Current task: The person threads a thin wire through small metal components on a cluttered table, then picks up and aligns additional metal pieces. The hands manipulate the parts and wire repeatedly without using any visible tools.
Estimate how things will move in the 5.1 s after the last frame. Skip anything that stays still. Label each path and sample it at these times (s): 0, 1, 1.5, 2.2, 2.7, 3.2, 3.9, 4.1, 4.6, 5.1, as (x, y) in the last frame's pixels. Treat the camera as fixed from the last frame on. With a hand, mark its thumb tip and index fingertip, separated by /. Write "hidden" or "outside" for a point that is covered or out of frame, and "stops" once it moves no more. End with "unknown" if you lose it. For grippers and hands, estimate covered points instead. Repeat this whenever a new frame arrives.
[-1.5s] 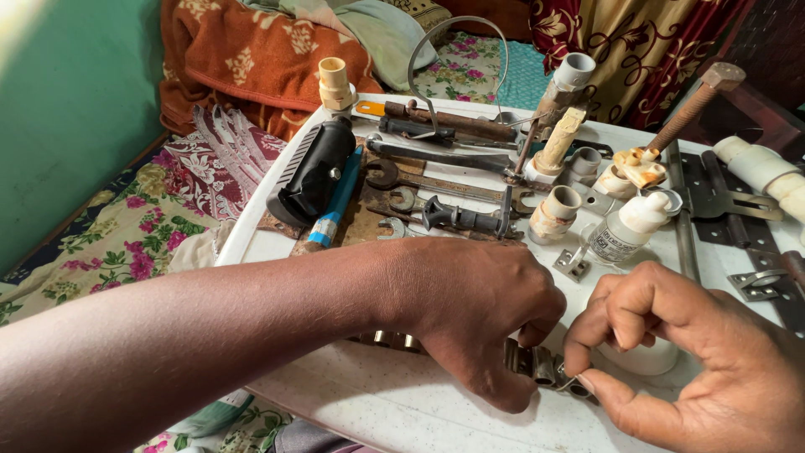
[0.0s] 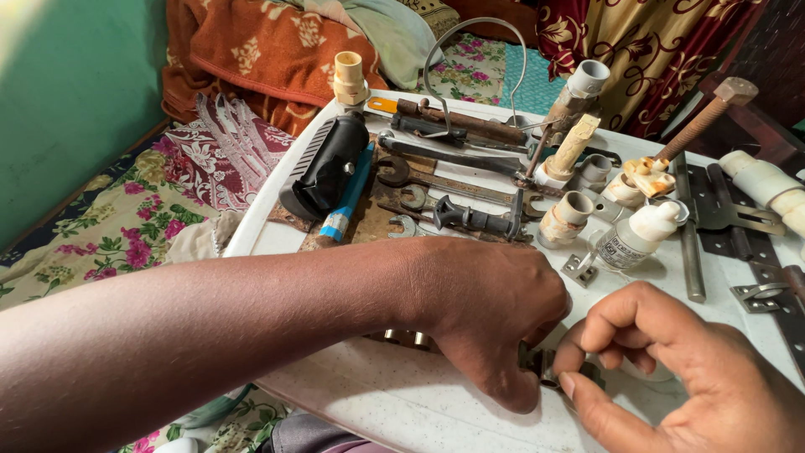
thin wire: hidden (549, 414) (549, 415) (550, 400) (553, 380) (553, 380) (553, 381) (550, 380) stops
left hand: (516, 404)/(509, 344) (516, 403)/(504, 351) (515, 404)/(512, 342) (515, 403)/(520, 348) (521, 400)/(511, 362) (514, 402)/(509, 349) (514, 404)/(520, 348) stops
right hand: (577, 395)/(595, 345) (569, 432)/(564, 414) (569, 426)/(561, 410) (569, 410)/(563, 397) (573, 379)/(565, 354) (570, 384)/(561, 360) (574, 387)/(564, 369) (567, 386)/(559, 363) (564, 377)/(568, 354) (570, 377)/(571, 358)

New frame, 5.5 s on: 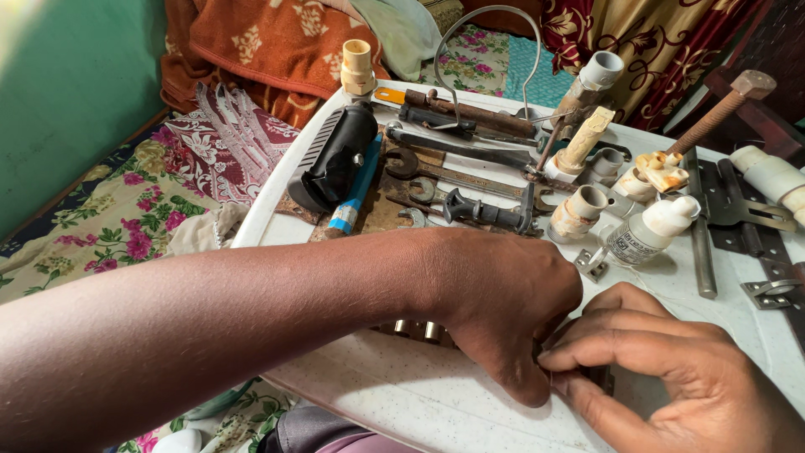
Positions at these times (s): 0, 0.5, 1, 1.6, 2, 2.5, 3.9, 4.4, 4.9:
metal barrel bracket: hidden hidden hidden (558, 359) (560, 361) (560, 358) (567, 354) (568, 344) (572, 344)
left hand: (529, 403)/(524, 349) (527, 401)/(529, 353) (524, 400)/(521, 338) (524, 402)/(527, 335) (524, 399)/(522, 331) (523, 394)/(512, 336) (536, 373)/(519, 333) (543, 360)/(522, 331) (548, 357)/(526, 332)
right hand: (573, 392)/(555, 370) (575, 390)/(566, 368) (568, 395)/(569, 377) (577, 384)/(629, 397) (577, 391)/(614, 395) (577, 400)/(587, 382) (562, 392)/(605, 400) (549, 388)/(599, 380) (554, 380)/(607, 370)

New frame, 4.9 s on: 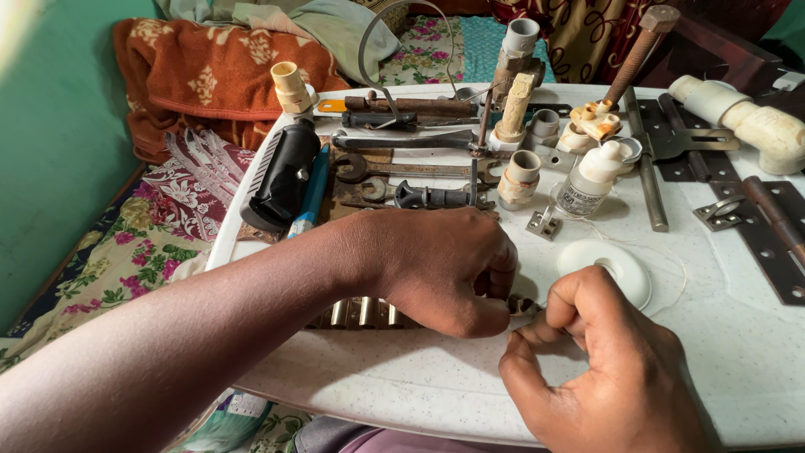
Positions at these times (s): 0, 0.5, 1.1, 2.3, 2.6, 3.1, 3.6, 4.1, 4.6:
metal barrel bracket: hidden hidden hidden (486, 310) (486, 308) (499, 312) (511, 300) (523, 287) (534, 275)
left hand: (491, 322)/(480, 304) (491, 323)/(480, 308) (500, 331)/(483, 305) (479, 346)/(490, 313) (475, 349)/(487, 309) (485, 340)/(496, 313) (482, 322)/(501, 310) (499, 318)/(492, 301) (511, 284)/(495, 274)
right hand: (515, 343)/(557, 323) (513, 339)/(547, 320) (522, 336)/(556, 337) (522, 339)/(558, 351) (520, 333)/(560, 349) (527, 334)/(566, 338) (527, 322)/(569, 327) (537, 324)/(571, 324) (538, 323)/(582, 326)

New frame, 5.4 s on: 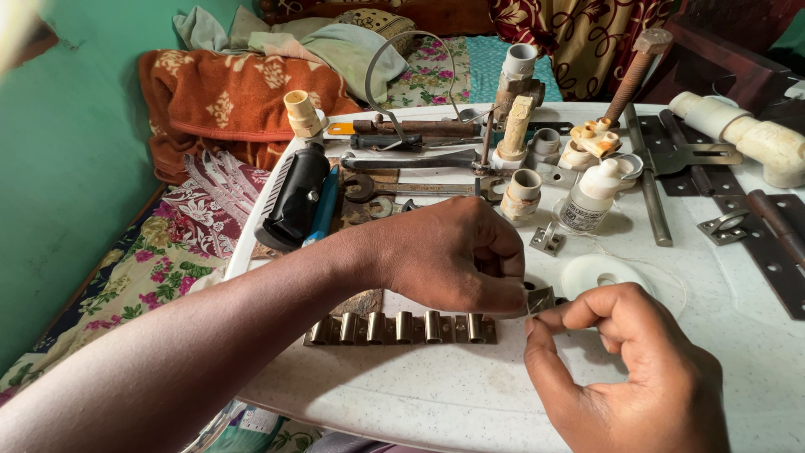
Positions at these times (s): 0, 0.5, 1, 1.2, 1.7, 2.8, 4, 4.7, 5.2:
metal barrel bracket: (538, 299) (540, 302) (539, 302) (536, 302) (534, 300) (529, 299) (529, 297) (500, 312) (498, 321)
left hand: (513, 305)/(493, 302) (521, 301)/(502, 302) (531, 301)/(507, 308) (529, 296)/(503, 297) (512, 292)/(495, 284) (508, 302)/(495, 290) (515, 311)/(504, 294) (491, 289)/(508, 287) (498, 307)/(505, 293)
right hand: (541, 336)/(577, 327) (534, 336)/(572, 326) (532, 332)/(576, 328) (534, 332)/(577, 328) (534, 332)/(577, 329) (526, 328)/(567, 317) (525, 326)/(572, 305) (529, 327)/(571, 308) (528, 329)/(566, 314)

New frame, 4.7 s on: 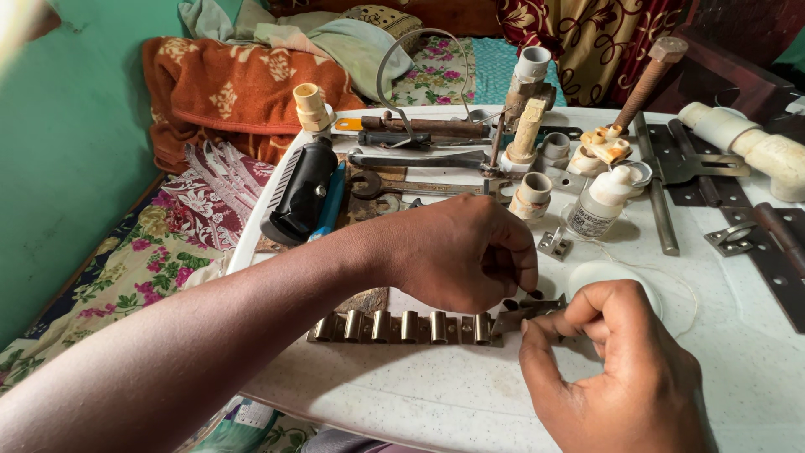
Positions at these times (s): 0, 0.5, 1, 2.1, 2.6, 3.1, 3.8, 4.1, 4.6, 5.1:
metal barrel bracket: (507, 316) (505, 325) (505, 325) (505, 325) (508, 332) (510, 334) (508, 340) stops
left hand: (499, 292)/(516, 291) (505, 311)/(513, 297) (511, 306)/(506, 289) (500, 306)/(517, 300) (506, 308)/(512, 299) (506, 311)/(503, 304) (499, 321)/(497, 306) (499, 323)/(495, 309) (497, 327)/(487, 309) (499, 329)/(489, 314)
right hand: (534, 332)/(577, 315) (532, 334)/(572, 320) (530, 333)/(571, 322) (529, 342)/(571, 335) (529, 340)/(570, 335) (530, 343)/(569, 339) (528, 345)/(566, 343) (529, 348)/(563, 342) (526, 354)/(558, 345) (527, 359)/(553, 349)

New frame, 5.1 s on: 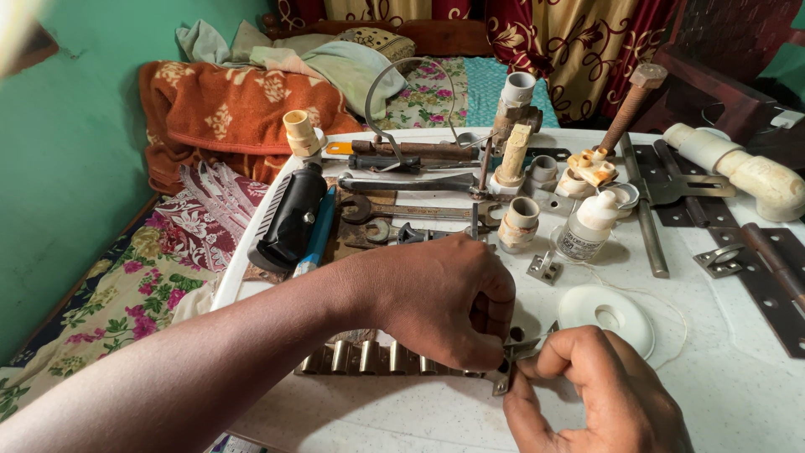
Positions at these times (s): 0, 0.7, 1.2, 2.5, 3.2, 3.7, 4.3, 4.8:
right hand: (520, 387)/(545, 377) (525, 374)/(555, 372) (520, 379)/(545, 378) (518, 377)/(542, 373) (522, 376)/(514, 345) (524, 382)/(527, 359) (528, 381)/(532, 364) (529, 388)/(534, 373)

